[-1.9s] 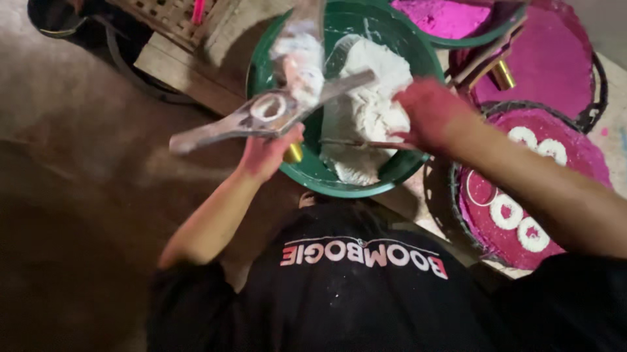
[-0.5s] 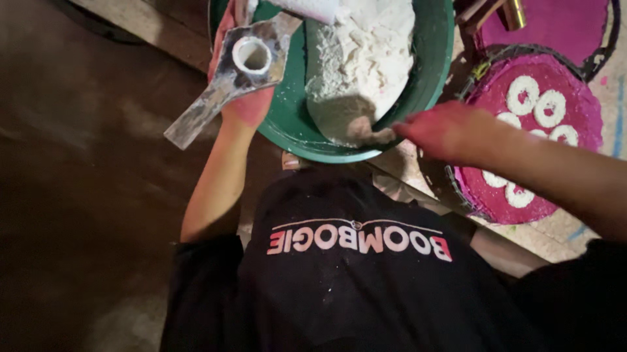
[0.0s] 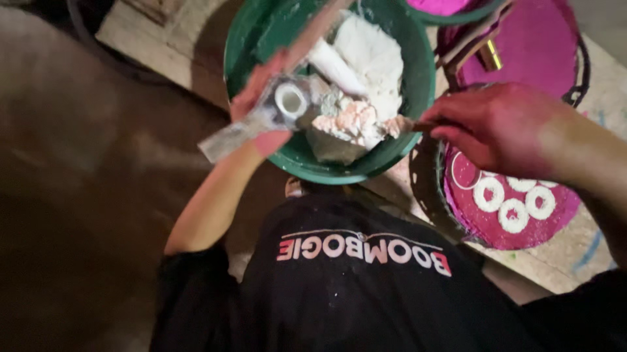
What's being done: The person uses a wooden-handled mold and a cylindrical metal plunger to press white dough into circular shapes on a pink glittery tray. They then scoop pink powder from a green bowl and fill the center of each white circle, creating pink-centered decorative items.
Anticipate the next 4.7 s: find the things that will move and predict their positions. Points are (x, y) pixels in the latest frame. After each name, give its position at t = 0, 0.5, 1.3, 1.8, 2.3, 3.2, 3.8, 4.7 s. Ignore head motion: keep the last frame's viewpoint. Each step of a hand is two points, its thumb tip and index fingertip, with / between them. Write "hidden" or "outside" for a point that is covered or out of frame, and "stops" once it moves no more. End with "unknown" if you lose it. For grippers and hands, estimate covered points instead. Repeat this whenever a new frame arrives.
grey mold with brass nozzle (white dough): (287, 103) (300, 108) (304, 96) (278, 86) (260, 77) (247, 25) (407, 168) outside
wooden-handled plunger (white dough): (318, 49) (348, 50) (359, 27) (335, 14) (288, 12) outside (609, 200) outside
short wooden-handled knife: (392, 126) (359, 116) (335, 93) (346, 86) (345, 70) (328, 111) (317, 149) (317, 149)
left hand: (304, 91)/(287, 48) (324, 127)/(312, 71) (328, 100)/(312, 38) (307, 82)/(295, 25) (292, 65)/(259, 24) (270, 36)/(256, 2) (409, 159)/(427, 162) outside
right hand: (431, 142)/(421, 123) (419, 139)/(408, 127) (378, 113)/(373, 95) (439, 109)/(425, 91) (424, 108)/(403, 85) (357, 140)/(350, 119) (602, 199)/outside outside/(607, 263)

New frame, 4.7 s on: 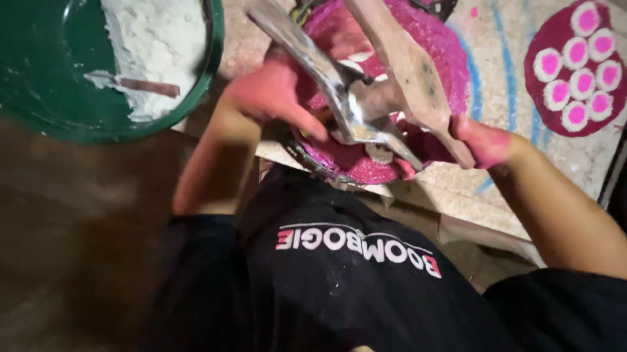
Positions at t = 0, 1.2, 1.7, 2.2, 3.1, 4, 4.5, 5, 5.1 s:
grey mold with brass nozzle (white dough): (338, 103) (299, 57) (294, 66) (337, 59) (436, 76) (458, 77) (456, 83) stops
wooden-handled plunger (white dough): (411, 83) (352, 65) (334, 64) (377, 57) (472, 98) (495, 106) stops
thin white ring: (309, 100) (309, 100) (309, 100) (309, 100) (317, 89) (319, 98) (322, 98) (326, 93) (326, 93)
right hand: (462, 125)/(400, 147) (379, 83)/(382, 113) (365, 86)/(363, 123) (401, 84)/(386, 87) (464, 148)/(423, 123) (473, 161)/(435, 128) stops

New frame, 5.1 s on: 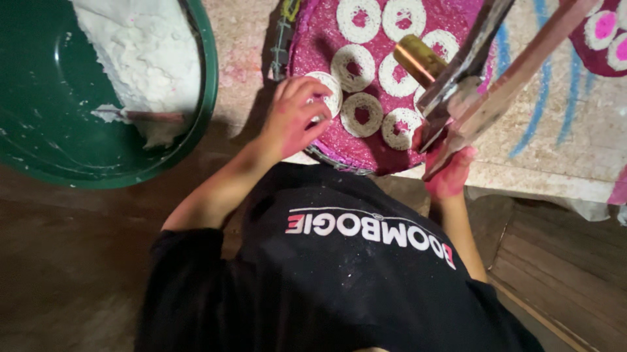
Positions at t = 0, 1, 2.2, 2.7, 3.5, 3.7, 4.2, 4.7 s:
grey mold with brass nozzle (white dough): (456, 72) (451, 55) outside stops
wooden-handled plunger (white dough): (495, 96) (490, 65) outside stops
wooden mold with brass nozzle (pink dough): hidden hidden outside (325, 58) (327, 83) (322, 80) (356, 52) (360, 44)
wooden-handled plunger (pink dough): hidden hidden outside (349, 31) (342, 64) (336, 59) (377, 31) (379, 25)
thin white ring: (319, 95) (324, 98) (231, 110) (234, 110) (241, 111) stops
left hand: (326, 121)/(322, 117) (324, 130)/(303, 63) (253, 135)/(225, 84) outside outside/(275, 21) outside/(276, 10) outside outside
right hand: (478, 157)/(435, 120) (477, 100)/(450, 78) outside (394, 39)/(379, 73) (373, 73)/(379, 97) (370, 65)/(374, 102) (400, 43)/(402, 62) (406, 37)/(407, 62)

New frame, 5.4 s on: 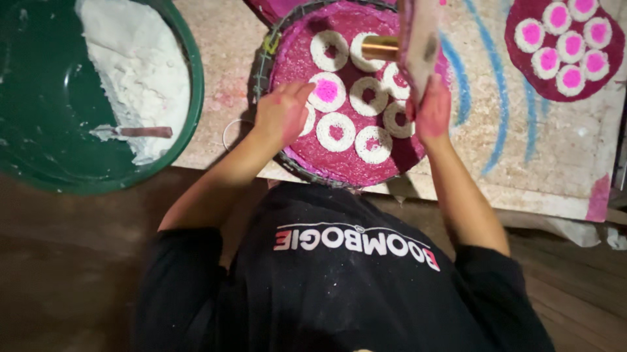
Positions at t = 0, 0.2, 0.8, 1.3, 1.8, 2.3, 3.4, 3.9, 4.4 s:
wooden mold with brass nozzle (pink dough): (400, 47) (423, 59) (294, 280) outside outside outside outside outside outside
wooden-handled plunger (pink dough): (423, 47) (446, 52) (334, 288) (52, 350) outside outside outside outside outside
left hand: (303, 111)/(314, 86) (301, 112)/(314, 84) (313, 259)/(347, 238) outside/(15, 279) outside outside outside outside outside
right hand: (438, 79)/(411, 99) (455, 95)/(421, 104) (360, 277)/(356, 225) (66, 328)/(122, 286) outside outside outside outside outside

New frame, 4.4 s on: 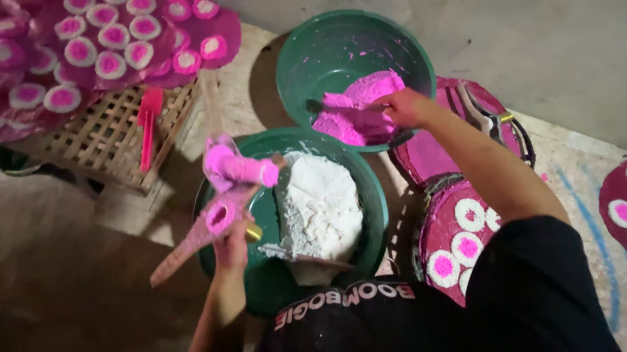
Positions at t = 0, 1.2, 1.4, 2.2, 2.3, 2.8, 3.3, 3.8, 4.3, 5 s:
wooden mold with brass nozzle (pink dough): (218, 217) (263, 189) (278, 189) (247, 194) (260, 209) (239, 180) (235, 166) (229, 160) (259, 170) (320, 211)
wooden-handled plunger (pink dough): (230, 166) (303, 145) (322, 146) (268, 146) (290, 145) (260, 129) (247, 103) (247, 102) (261, 98) (399, 165)
long pink-stained spatula: (358, 106) (391, 151) (348, 174) (394, 181) (392, 172) (378, 176) (319, 180) (307, 175) (323, 178) (359, 153)
left hand: (244, 218)/(237, 207) (290, 193)/(283, 179) (309, 194)/(302, 186) (276, 190)/(257, 163) (272, 188)/(249, 155) (268, 171)/(251, 147) (259, 147)/(251, 131) (260, 150)/(223, 120) (255, 160)/(246, 123) (333, 240)/(346, 211)
right hand: (388, 115)/(370, 106) (388, 180)/(367, 173) (344, 202)/(328, 192) (378, 206)/(360, 192) (393, 203)/(368, 184) (357, 204)/(345, 184) (338, 205)/(319, 182) (331, 203)/(315, 179) (351, 191)/(332, 175) (363, 175)/(357, 126)

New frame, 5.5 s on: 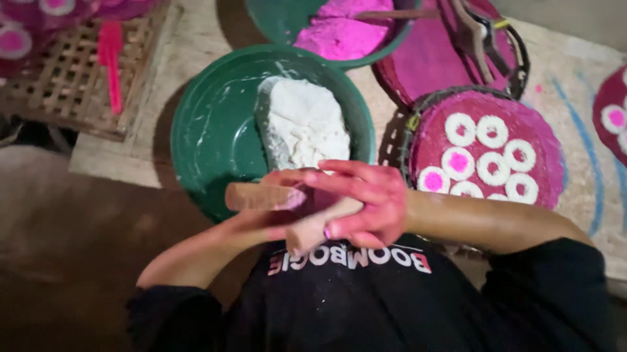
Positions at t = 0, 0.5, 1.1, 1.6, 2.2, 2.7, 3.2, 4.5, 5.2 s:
wooden mold with brass nozzle (pink dough): (289, 198) (345, 140) outside (612, 127) (538, 158) (506, 152) (517, 164) (560, 171) (551, 148)
wooden-handled plunger (pink dough): (328, 220) (401, 147) outside outside (577, 133) (531, 138) (549, 144) (594, 160) (593, 147)
round basket tray with pink glittery liner: (485, 164) (485, 164) (510, 152) (492, 155) (578, 144) stops
left hand: (317, 186)/(327, 157) (388, 180)/(391, 124) (455, 218)/(420, 194) (408, 136)/(404, 123) (494, 113)/(513, 97) (453, 102)/(477, 108) (465, 111)/(492, 108) (509, 116)/(531, 117) (506, 100)/(539, 112)
right hand: (338, 224)/(322, 217) (437, 218)/(406, 192) outside outside/(618, 161) (609, 145)/(566, 178) (566, 154)/(543, 176) (581, 157)/(546, 185) (626, 174)/(606, 204) (624, 160)/(589, 183)

